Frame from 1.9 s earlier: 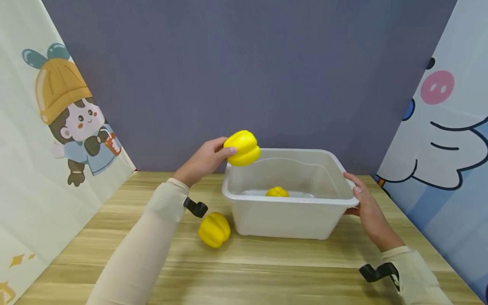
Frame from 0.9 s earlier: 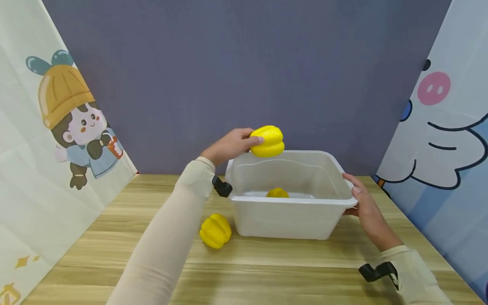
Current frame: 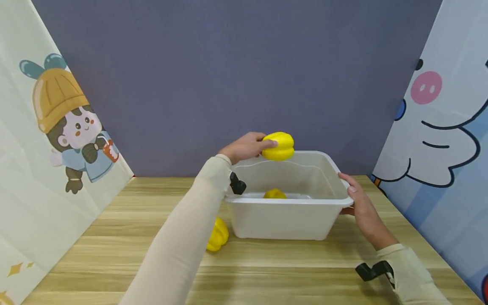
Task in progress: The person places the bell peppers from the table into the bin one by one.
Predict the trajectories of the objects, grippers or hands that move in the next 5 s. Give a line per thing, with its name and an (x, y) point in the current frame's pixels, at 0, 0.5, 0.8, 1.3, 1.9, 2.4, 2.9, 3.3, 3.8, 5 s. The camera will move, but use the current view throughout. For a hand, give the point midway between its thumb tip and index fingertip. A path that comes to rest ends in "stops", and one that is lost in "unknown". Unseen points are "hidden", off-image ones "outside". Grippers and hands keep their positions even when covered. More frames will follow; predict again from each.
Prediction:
yellow bell pepper: (278, 147) (286, 155) (289, 152) (290, 157) (290, 162) (289, 164) (289, 165) (289, 166) (298, 183) (298, 183)
left hand: (277, 146) (285, 154) (290, 151) (291, 156) (290, 160) (290, 163) (290, 163) (290, 163) (289, 154) (288, 157)

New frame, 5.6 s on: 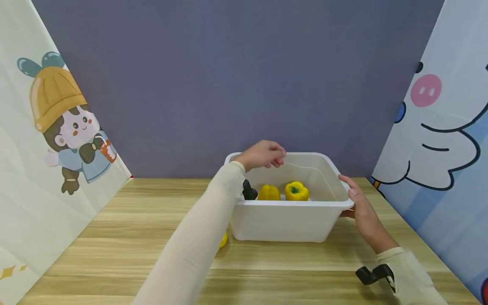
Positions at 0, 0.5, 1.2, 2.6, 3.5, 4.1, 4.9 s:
left hand: (288, 154) (288, 149) (287, 144) (272, 156) (261, 156) (249, 158) (237, 166)

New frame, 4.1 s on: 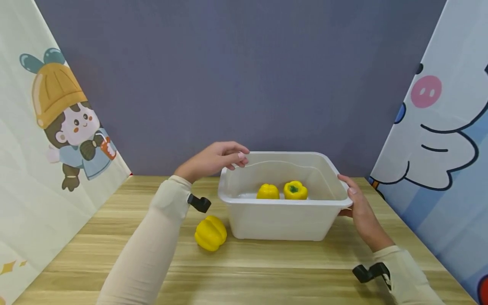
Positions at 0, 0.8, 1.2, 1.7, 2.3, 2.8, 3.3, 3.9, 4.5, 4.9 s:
left hand: (248, 156) (237, 164) (228, 165) (220, 172) (215, 178) (212, 184) (207, 190) (203, 195) (198, 196) (200, 200)

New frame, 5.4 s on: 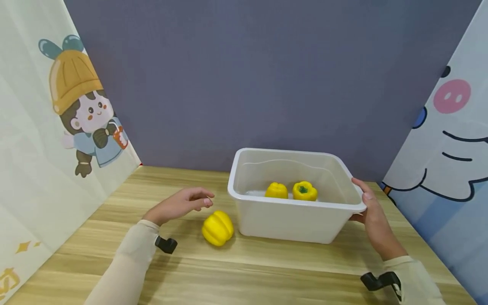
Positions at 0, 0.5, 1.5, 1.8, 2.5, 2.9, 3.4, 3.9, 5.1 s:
left hand: (213, 201) (215, 209) (218, 218) (218, 220) (218, 222) stops

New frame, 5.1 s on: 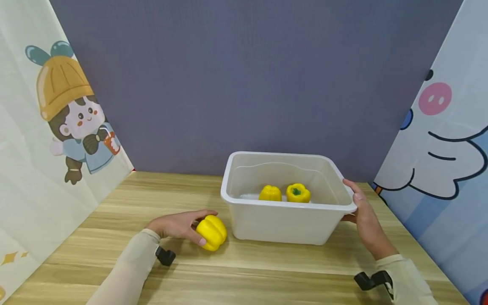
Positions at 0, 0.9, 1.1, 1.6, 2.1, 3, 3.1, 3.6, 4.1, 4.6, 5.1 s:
yellow bell pepper: (211, 233) (211, 233) (211, 233) (210, 233) (211, 233) (211, 230) (211, 229) (210, 226) (209, 221) (209, 219) (208, 216)
left hand: (213, 229) (212, 228) (213, 229) (213, 233) (213, 233) (214, 229) (213, 228) (212, 225) (211, 221) (211, 219) (211, 215)

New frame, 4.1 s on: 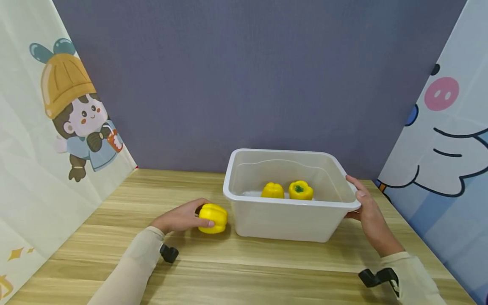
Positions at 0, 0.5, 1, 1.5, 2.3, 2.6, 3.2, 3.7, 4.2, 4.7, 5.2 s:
yellow bell pepper: (212, 219) (212, 216) (211, 213) (210, 209) (208, 203) (207, 202) (205, 201) (203, 196) (202, 193) stops
left hand: (214, 218) (214, 216) (214, 213) (213, 208) (209, 200) (207, 200) (205, 199) (204, 194) (202, 191) (201, 189) (201, 186)

